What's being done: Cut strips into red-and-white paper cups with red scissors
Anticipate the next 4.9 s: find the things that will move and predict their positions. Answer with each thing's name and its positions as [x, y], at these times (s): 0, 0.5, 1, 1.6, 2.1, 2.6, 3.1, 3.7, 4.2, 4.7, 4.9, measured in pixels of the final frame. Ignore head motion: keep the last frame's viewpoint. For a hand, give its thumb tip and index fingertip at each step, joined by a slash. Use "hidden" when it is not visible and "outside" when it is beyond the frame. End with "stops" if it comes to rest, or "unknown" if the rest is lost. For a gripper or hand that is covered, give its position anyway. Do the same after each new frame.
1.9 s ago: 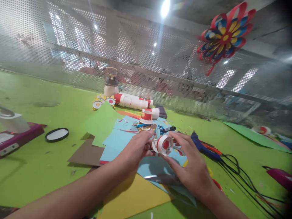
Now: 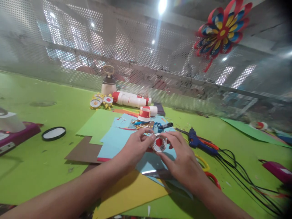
round red-and-white paper cup ornament: [158, 143] [158, 143] [159, 143] [159, 143] [159, 143] [158, 143] [165, 153] [167, 158] [167, 158] [161, 147] [160, 147]
left hand: [159, 134]/[155, 133] [155, 134]/[155, 133] [155, 133]/[154, 133] [156, 135]/[155, 134] [157, 135]/[155, 133] [158, 144]/[154, 133] [165, 154]/[163, 144] [169, 159]/[168, 148] [167, 158]/[164, 147] [161, 147]/[159, 141] [160, 148]/[159, 143]
right hand: [160, 150]/[160, 135] [161, 150]/[160, 135] [161, 150]/[160, 136] [161, 150]/[160, 136] [160, 150]/[161, 135] [159, 151]/[161, 134] [168, 139]/[165, 140] [166, 143]/[167, 146] [166, 141]/[168, 144] [168, 145]/[167, 134] [162, 155]/[159, 139]

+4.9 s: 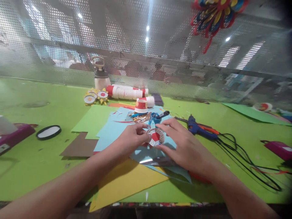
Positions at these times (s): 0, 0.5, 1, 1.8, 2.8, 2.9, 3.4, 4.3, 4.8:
round red-and-white paper cup ornament: [156, 137] [156, 137] [155, 137] [155, 138] [156, 137] [155, 137] [155, 137] [151, 128] [154, 128]
left hand: [156, 137]/[155, 132] [155, 136]/[154, 137] [152, 136]/[157, 136] [153, 136]/[155, 141] [152, 136]/[159, 140] [152, 136]/[159, 140] [151, 135]/[156, 140] [150, 130]/[156, 128] [153, 125]/[159, 124]
right hand: [158, 144]/[155, 128] [157, 144]/[154, 128] [157, 143]/[153, 126] [155, 142]/[154, 128] [156, 140]/[155, 130] [155, 139]/[154, 129] [154, 139]/[154, 130] [163, 127]/[163, 133] [160, 134]/[155, 130]

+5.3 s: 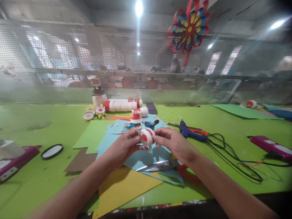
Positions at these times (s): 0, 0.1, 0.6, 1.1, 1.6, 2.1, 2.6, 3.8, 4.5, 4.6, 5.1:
round red-and-white paper cup ornament: [147, 137] [147, 138] [148, 139] [148, 139] [147, 143] [147, 144] [146, 144] stops
left hand: [144, 136]/[149, 133] [145, 136]/[151, 134] [146, 137]/[151, 134] [143, 137]/[150, 133] [148, 139]/[151, 141] [148, 139]/[152, 140] [150, 141]/[154, 138] [152, 143]/[145, 130] [150, 138]/[149, 138] [149, 137]/[148, 140] [149, 136]/[146, 143]
right hand: [152, 138]/[151, 139] [152, 138]/[153, 140] [153, 135]/[149, 131] [151, 137]/[145, 133] [149, 140]/[142, 135] [149, 139]/[142, 136] [149, 142]/[141, 136] [150, 142]/[143, 134] [151, 150]/[144, 133] [150, 149]/[144, 132] [150, 147]/[144, 135]

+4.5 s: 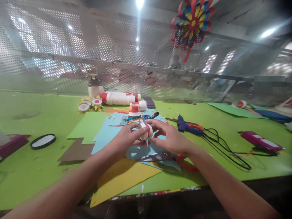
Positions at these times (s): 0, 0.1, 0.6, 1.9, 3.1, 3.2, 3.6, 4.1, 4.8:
round red-and-white paper cup ornament: [146, 131] [146, 131] [145, 132] [145, 131] [148, 127] [148, 127] [149, 127] [152, 128] [152, 129]
left hand: [151, 127]/[149, 128] [151, 126]/[149, 131] [151, 126]/[147, 133] [149, 126]/[150, 132] [152, 135]/[151, 118] [153, 135]/[151, 118] [153, 133]/[150, 118] [154, 136]/[154, 120] [151, 138]/[153, 120]
right hand: [151, 140]/[145, 123] [151, 139]/[145, 123] [150, 137]/[144, 125] [149, 137]/[144, 125] [155, 130]/[152, 122] [155, 130]/[152, 122] [155, 130]/[153, 122] [159, 133]/[155, 119] [160, 135]/[152, 127]

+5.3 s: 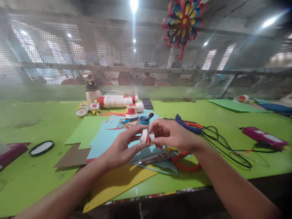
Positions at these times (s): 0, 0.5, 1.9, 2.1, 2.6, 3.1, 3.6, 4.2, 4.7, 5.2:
round red-and-white paper cup ornament: [147, 137] [148, 138] [147, 140] [147, 140] [146, 140] [146, 142] [146, 142] [145, 144] [145, 143] [144, 140]
left hand: [145, 145]/[149, 128] [149, 146]/[151, 130] [149, 143]/[151, 131] [149, 143]/[152, 132] [150, 143]/[150, 134] [148, 139]/[149, 135] [147, 139]/[148, 135] [148, 140]/[148, 137] [149, 138]/[150, 136] [147, 135]/[147, 131]
right hand: [152, 142]/[151, 135] [153, 143]/[152, 135] [152, 143]/[152, 134] [152, 143]/[152, 135] [150, 143]/[150, 135] [150, 144]/[150, 136] [149, 145]/[150, 137] [148, 145]/[148, 137] [148, 142]/[148, 136] [146, 141]/[147, 133]

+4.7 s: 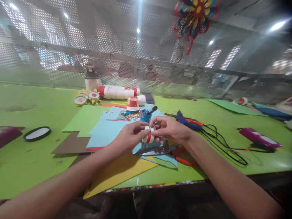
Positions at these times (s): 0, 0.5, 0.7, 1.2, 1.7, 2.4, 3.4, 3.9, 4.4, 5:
round red-and-white paper cup ornament: [148, 135] [147, 132] [147, 131] [147, 129] [149, 127] [148, 127] [148, 129] [147, 126] [145, 121] [145, 126]
left hand: [152, 131]/[153, 129] [151, 128]/[150, 124] [150, 126]/[149, 124] [150, 126]/[150, 120] [152, 132]/[152, 119] [152, 132]/[150, 121] [152, 133]/[151, 123] [152, 131]/[148, 113] [148, 128]/[140, 106] [149, 125]/[145, 122]
right hand: [151, 134]/[151, 129] [150, 133]/[150, 126] [147, 131]/[149, 125] [147, 129]/[148, 120] [150, 129]/[150, 119] [151, 127]/[148, 119] [150, 130]/[148, 121] [148, 129]/[147, 117] [149, 125]/[154, 101] [150, 124]/[149, 107]

